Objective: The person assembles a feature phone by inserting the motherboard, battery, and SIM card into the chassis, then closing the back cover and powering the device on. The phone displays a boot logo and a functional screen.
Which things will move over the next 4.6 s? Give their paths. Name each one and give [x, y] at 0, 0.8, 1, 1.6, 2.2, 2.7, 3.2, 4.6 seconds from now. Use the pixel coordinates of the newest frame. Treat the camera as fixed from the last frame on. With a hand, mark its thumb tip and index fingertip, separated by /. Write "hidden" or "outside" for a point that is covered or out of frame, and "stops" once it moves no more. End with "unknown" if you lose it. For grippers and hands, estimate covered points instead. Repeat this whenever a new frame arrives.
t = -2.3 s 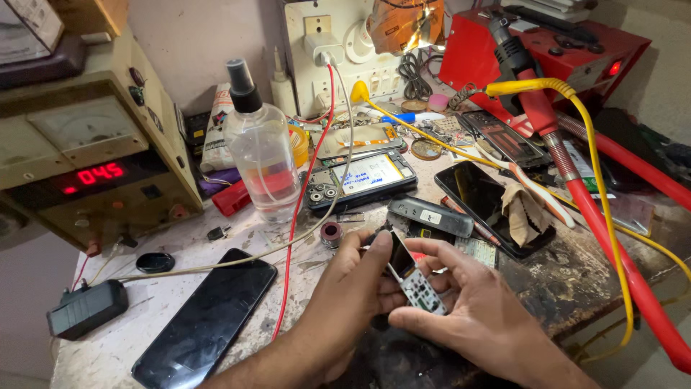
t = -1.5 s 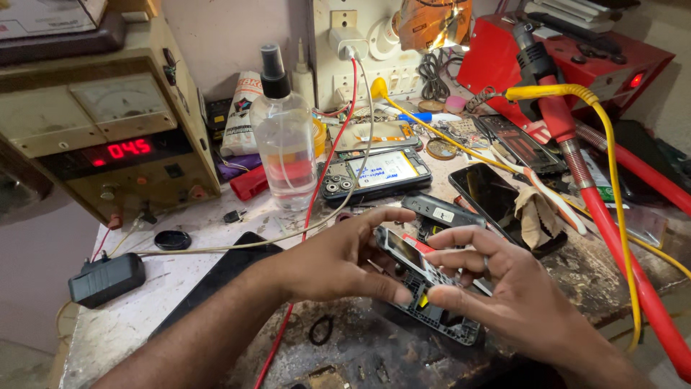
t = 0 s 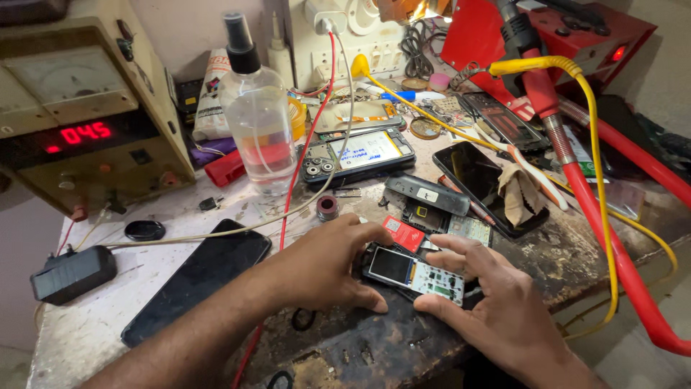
white phone motherboard with screen: [416, 274] [418, 292] [420, 292] [417, 292] [424, 286] [436, 235] [440, 240] [436, 285]
black phone chassis: [402, 284] [409, 305] [411, 306] [412, 292] [413, 290] [415, 234] [424, 240] [424, 293]
left hand: [378, 312]/[389, 244] [383, 313]/[399, 254] [383, 313]/[398, 255] [384, 318]/[403, 250] [401, 311]/[418, 212] [419, 261]/[406, 201] [433, 297]/[419, 215] [406, 311]/[432, 246]
right hand: [424, 303]/[441, 235] [467, 323]/[469, 258] [463, 336]/[465, 262] [457, 334]/[462, 260] [450, 337]/[446, 267] [430, 296]/[452, 238] [424, 289]/[461, 243] [431, 313]/[430, 289]

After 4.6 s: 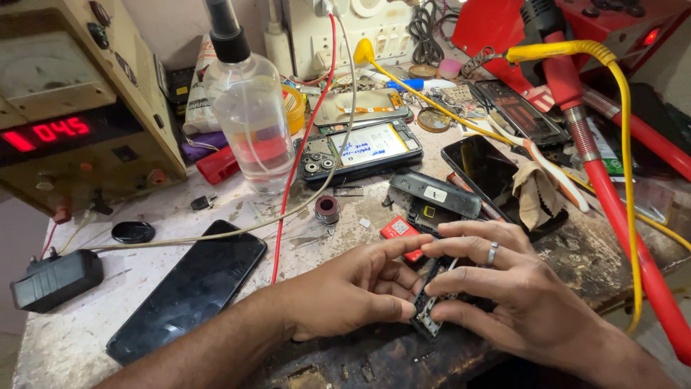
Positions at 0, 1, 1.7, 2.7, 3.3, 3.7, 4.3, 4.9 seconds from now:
white phone motherboard with screen: [443, 290] [454, 286] [461, 295] [502, 286] [463, 299] [461, 298] [447, 289] [444, 291]
black phone chassis: [430, 296] [431, 296] [435, 317] [439, 301] [459, 302] [457, 302] [446, 293] [443, 296]
left hand: [410, 315]/[439, 245] [410, 306]/[435, 244] [423, 299]/[425, 296] [402, 304]/[430, 237] [392, 301]/[434, 241] [396, 296]/[432, 241] [407, 278]/[414, 237] [399, 274]/[410, 248]
right hand: [436, 318]/[436, 294] [444, 324]/[441, 301] [446, 299]/[449, 278] [509, 323]/[482, 267] [466, 327]/[442, 276] [463, 333]/[450, 279] [440, 320]/[439, 263] [439, 325]/[435, 269]

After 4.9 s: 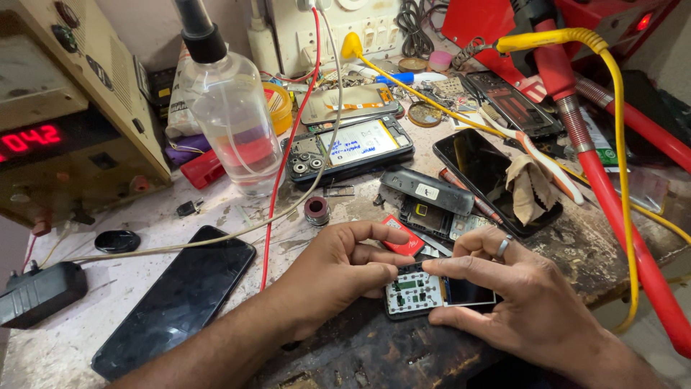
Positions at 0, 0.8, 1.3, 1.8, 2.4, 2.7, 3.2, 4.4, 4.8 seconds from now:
white phone motherboard with screen: [441, 289] [441, 289] [441, 285] [444, 269] [439, 274] [437, 276] stops
black phone chassis: [439, 293] [440, 292] [439, 290] [442, 273] [438, 275] [437, 277] stops
left hand: [394, 273]/[405, 245] [399, 271]/[408, 247] [405, 289]/[407, 230] [419, 289]/[428, 248] [418, 276]/[427, 255] [416, 276]/[424, 255] [409, 268]/[423, 256] [406, 267]/[419, 263] [401, 273]/[421, 264]
right hand: [436, 322]/[431, 266] [436, 318]/[438, 260] [436, 320]/[434, 262] [439, 299]/[442, 244] [439, 306]/[441, 251] [434, 310]/[436, 251] stops

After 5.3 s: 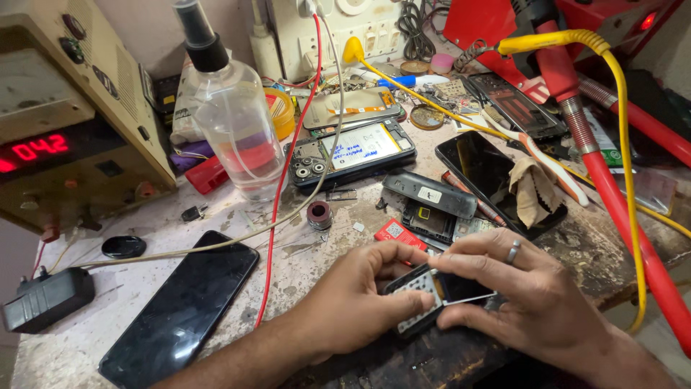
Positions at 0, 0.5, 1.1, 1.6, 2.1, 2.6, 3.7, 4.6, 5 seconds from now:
white phone motherboard with screen: [437, 292] [436, 285] [432, 280] [414, 297] [414, 303] stops
black phone chassis: [435, 294] [431, 281] [429, 276] [429, 271] [430, 271] [430, 274] stops
left hand: [428, 304]/[433, 273] [426, 306]/[433, 229] [429, 302]/[436, 236] [430, 306]/[438, 244] [409, 317]/[443, 278] [420, 315]/[443, 279] [416, 317]/[441, 274] [423, 315]/[445, 278] [421, 317]/[445, 279]
right hand: [444, 325]/[438, 260] [449, 308]/[473, 235] [489, 275]/[490, 251] [490, 265]/[492, 239] [473, 279]/[474, 261] [461, 253]/[465, 234] [489, 265]/[458, 242] [462, 255]/[442, 235] [457, 259]/[437, 229]

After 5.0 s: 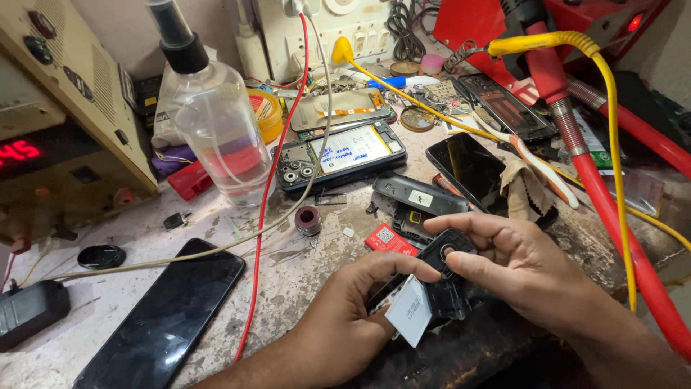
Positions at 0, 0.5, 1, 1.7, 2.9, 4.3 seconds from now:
left hand: [413, 322]/[437, 283] [413, 319]/[435, 280] [412, 321]/[433, 282] [413, 316]/[436, 284] [420, 310]/[424, 241] [416, 314]/[432, 256]
right hand: [449, 262]/[429, 231] [451, 265]/[427, 229] [446, 274]/[421, 229] [445, 274]/[420, 232] [456, 292]/[465, 211] [457, 265]/[441, 228]

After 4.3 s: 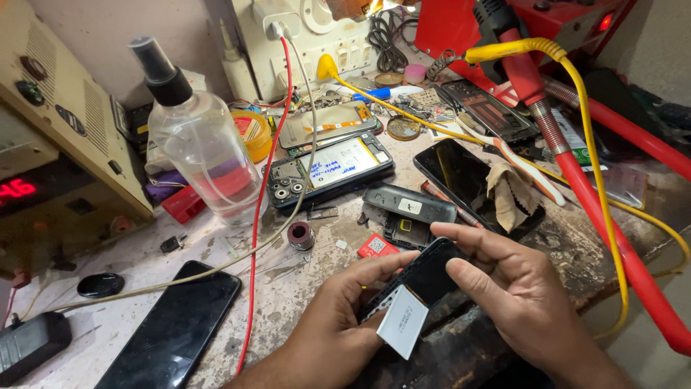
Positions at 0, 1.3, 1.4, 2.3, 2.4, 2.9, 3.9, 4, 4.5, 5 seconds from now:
white phone motherboard with screen: [401, 320] [398, 312] [399, 314] [393, 302] [395, 302] [408, 281] [358, 262] [358, 260] [357, 254] [369, 270]
black phone chassis: [416, 287] [416, 280] [416, 280] [406, 274] [405, 272] [405, 280] [359, 260] [359, 258] [356, 253] [360, 252]
black phone front cover with keypad: [410, 230] [410, 230] [410, 230] [410, 230] [410, 230] [410, 230] [410, 230] [432, 240] [441, 233] [387, 250]
left hand: [414, 320]/[427, 262] [413, 311]/[416, 258] [414, 316]/[417, 261] [409, 306]/[422, 254] [410, 302]/[419, 252] [397, 307]/[404, 253] [348, 235]/[357, 226] [337, 229]/[355, 225] [326, 230]/[355, 219] [345, 233]/[376, 205]
right hand: [453, 269]/[435, 233] [421, 283]/[421, 239] [418, 283]/[412, 233] [435, 255]/[415, 229] [426, 247]/[421, 207] [438, 248]/[445, 234] [451, 248]/[465, 229] [445, 268]/[458, 234] [486, 233]/[488, 221] [425, 273]/[421, 230]

